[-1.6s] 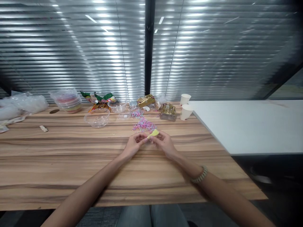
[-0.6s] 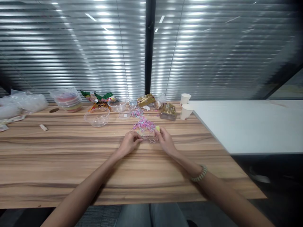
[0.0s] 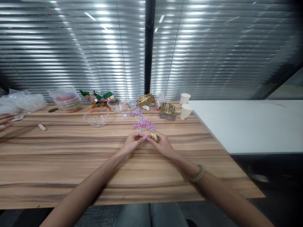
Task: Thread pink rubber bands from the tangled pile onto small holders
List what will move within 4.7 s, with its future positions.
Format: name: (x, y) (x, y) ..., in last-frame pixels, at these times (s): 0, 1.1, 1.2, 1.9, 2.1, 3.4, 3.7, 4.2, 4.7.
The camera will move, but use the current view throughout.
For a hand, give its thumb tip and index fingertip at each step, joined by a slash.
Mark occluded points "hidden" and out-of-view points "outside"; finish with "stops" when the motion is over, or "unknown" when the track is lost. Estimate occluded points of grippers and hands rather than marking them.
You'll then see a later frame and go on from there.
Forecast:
small yellow holder: (154, 136) (155, 132) (154, 133) (146, 140) (147, 139) (146, 138) (148, 136) (150, 133) (147, 138)
left hand: (147, 137)/(147, 139) (143, 134)/(145, 129) (142, 133)/(142, 129) (148, 143)/(149, 136) (147, 142)/(149, 137) (145, 135)/(146, 137) (148, 137)/(148, 141) (149, 140)/(151, 142) (145, 136)/(144, 140)

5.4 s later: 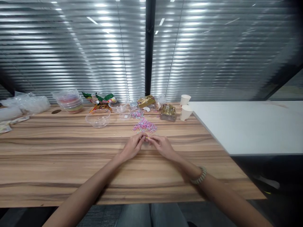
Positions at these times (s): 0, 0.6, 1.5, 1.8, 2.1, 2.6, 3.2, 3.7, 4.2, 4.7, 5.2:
small yellow holder: (146, 136) (147, 138) (148, 137) (142, 130) (139, 130) (137, 130) (80, 118) (64, 136) stops
small yellow holder: hidden hidden (229, 117) (229, 117) (229, 117) (224, 113) (222, 120) (146, 134) (145, 135) (147, 138) (147, 135)
left hand: (145, 138)/(148, 139) (147, 139)/(148, 137) (146, 140)/(146, 136) (140, 134)/(140, 130) (138, 133)/(138, 130) (135, 132)/(135, 130) (89, 118)/(91, 118) (145, 135)/(145, 128) (145, 137)/(143, 132) (144, 135)/(143, 134) (143, 134)/(141, 133)
right hand: (149, 140)/(146, 143) (149, 141)/(146, 140) (152, 135)/(151, 131) (189, 115)/(186, 116) (222, 122)/(222, 121) (219, 119)/(219, 122) (224, 127)/(220, 126) (153, 137)/(152, 136) (151, 137)/(149, 133) (151, 139)/(148, 137) (151, 140)/(149, 134)

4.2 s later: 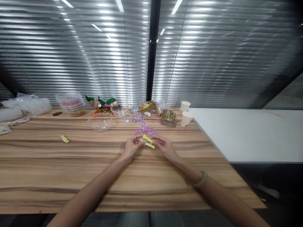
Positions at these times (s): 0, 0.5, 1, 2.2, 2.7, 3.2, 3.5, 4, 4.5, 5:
small yellow holder: (148, 141) (150, 144) (150, 141) (158, 141) (159, 141) (157, 137) (159, 141) stops
left hand: (147, 142)/(144, 137) (146, 141)/(145, 139) (145, 140)/(142, 138) (147, 142)/(145, 140) (136, 138)/(138, 136) (143, 138)/(143, 139) (149, 143)/(149, 145) stops
right hand: (153, 143)/(151, 139) (153, 145)/(150, 142) (152, 146)/(150, 139) (157, 139)/(155, 139) (157, 137)/(156, 142) (156, 138)/(154, 142) (152, 143)/(151, 142) stops

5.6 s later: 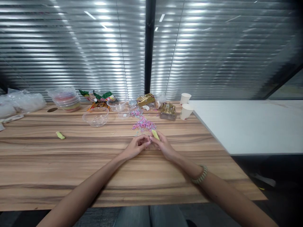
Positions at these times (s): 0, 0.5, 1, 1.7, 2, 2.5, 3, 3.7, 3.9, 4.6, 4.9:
small yellow holder: (155, 135) (158, 133) (154, 136) (151, 138) (150, 142) (151, 146) (152, 146) (146, 143) (147, 139) (149, 136) (148, 141)
strand of pink rubber bands: (150, 140) (152, 139) (148, 143) (144, 137) (145, 139) (146, 142) (146, 140) (146, 143) (146, 143) (145, 141) (147, 137)
left hand: (151, 143)/(151, 144) (152, 144)/(153, 146) (148, 144)/(151, 144) (144, 137)/(146, 133) (146, 140)/(148, 136) (147, 143)/(150, 141) (146, 141)/(146, 141) (147, 146)/(148, 140) (146, 142)/(147, 143) (146, 136)/(145, 142) (147, 137)/(148, 141)
right hand: (151, 137)/(152, 137) (153, 134)/(154, 135) (149, 140)/(151, 140) (149, 143)/(150, 144) (150, 138)/(148, 145) (149, 140)/(147, 150) (149, 141)/(147, 149) (148, 144)/(148, 151) (149, 141)/(149, 146) (150, 139)/(151, 145) (149, 143)/(148, 147)

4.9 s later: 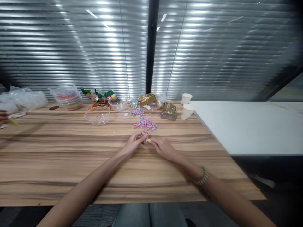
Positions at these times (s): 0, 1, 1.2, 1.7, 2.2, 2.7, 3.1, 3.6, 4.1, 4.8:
small yellow holder: (149, 140) (148, 139) (147, 140) (151, 135) (157, 138) (161, 131) (157, 133) (156, 135) (159, 133) (152, 135)
left hand: (148, 136)/(149, 140) (147, 136)/(145, 140) (147, 135)/(144, 140) (146, 136)/(145, 125) (149, 139)/(149, 138) (146, 141)/(147, 138) (147, 140)/(146, 141) (148, 138)/(147, 140) (151, 141)/(151, 144) (147, 139)/(147, 134)
right hand: (150, 143)/(148, 146) (151, 143)/(146, 145) (152, 143)/(150, 148) (153, 140)/(149, 138) (151, 138)/(152, 137) (158, 130)/(156, 134) (154, 136)/(151, 134) (151, 140)/(152, 141) (153, 135)/(153, 137) (151, 138)/(150, 142)

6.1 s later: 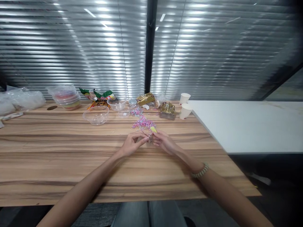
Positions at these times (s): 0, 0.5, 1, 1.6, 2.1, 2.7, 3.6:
small yellow holder: (153, 130) (147, 140) (153, 132) (148, 140) (153, 132) (147, 136) (151, 134)
left hand: (148, 139)/(149, 142) (145, 134)/(146, 137) (150, 141)/(151, 142) (147, 137)/(147, 140) (139, 131)/(137, 127) (146, 136)/(146, 135) (146, 137)/(146, 133)
right hand: (154, 133)/(155, 136) (150, 143)/(144, 142) (153, 134)/(152, 139) (152, 143)/(147, 142) (153, 135)/(151, 140) (148, 140)/(145, 136) (152, 136)/(150, 134)

